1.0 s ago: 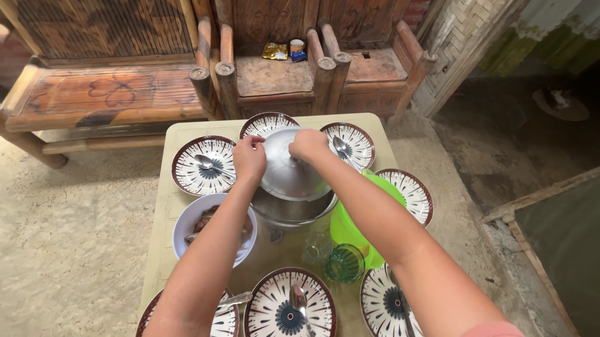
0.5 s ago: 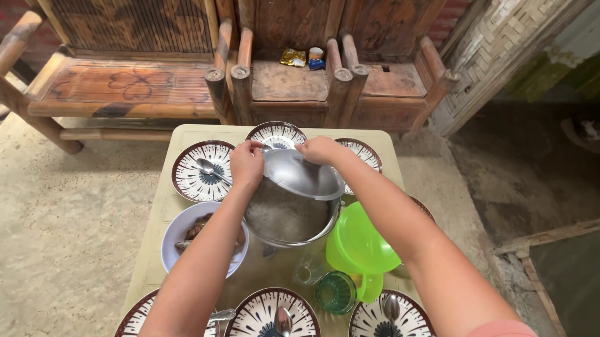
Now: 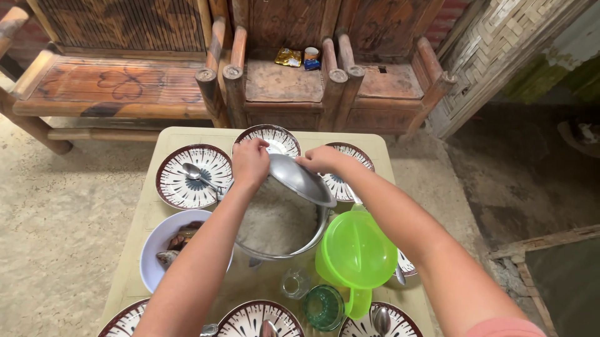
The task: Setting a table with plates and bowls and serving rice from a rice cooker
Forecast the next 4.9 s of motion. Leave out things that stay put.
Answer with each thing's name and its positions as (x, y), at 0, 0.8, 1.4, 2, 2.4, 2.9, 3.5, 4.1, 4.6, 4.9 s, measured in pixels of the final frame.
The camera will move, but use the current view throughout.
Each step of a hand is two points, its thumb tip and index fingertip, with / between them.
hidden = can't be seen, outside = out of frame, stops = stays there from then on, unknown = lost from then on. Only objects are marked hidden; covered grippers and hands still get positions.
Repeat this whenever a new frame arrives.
silver metal pot lid: (301, 181) (302, 180) (299, 182) (313, 184) (317, 183) (301, 175) (314, 192) stops
patterned plate with brown rim: (347, 170) (344, 172) (349, 170) (362, 169) stops
left hand: (263, 148)/(268, 147) (312, 153)/(307, 155) (305, 156)/(304, 160) (325, 163)/(323, 165) (297, 144)/(293, 133) (271, 161)/(261, 145) (256, 196)/(248, 175) (265, 223)/(258, 198) (274, 246)/(266, 218) (263, 267)/(255, 237)
right hand: (296, 159)/(310, 168) (347, 147)/(350, 156) (382, 169)/(383, 167) (344, 164)/(336, 161) (315, 154)/(312, 146) (278, 155)/(276, 139) (284, 191)/(284, 174) (279, 238)/(281, 231) (287, 250)/(287, 231) (279, 270)/(283, 259)

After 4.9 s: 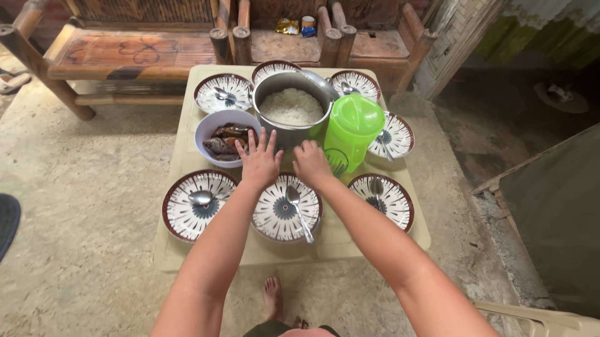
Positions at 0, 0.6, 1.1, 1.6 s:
metal spoon: (298, 210) (293, 202) (291, 132) (300, 100)
left hand: (283, 152)/(275, 132) (280, 166)/(272, 147) (280, 140)/(270, 121) (276, 117)/(266, 97)
right hand: (294, 163)/(296, 154) (294, 207)/(300, 208) (294, 139)/(300, 138) (307, 112)/(312, 112)

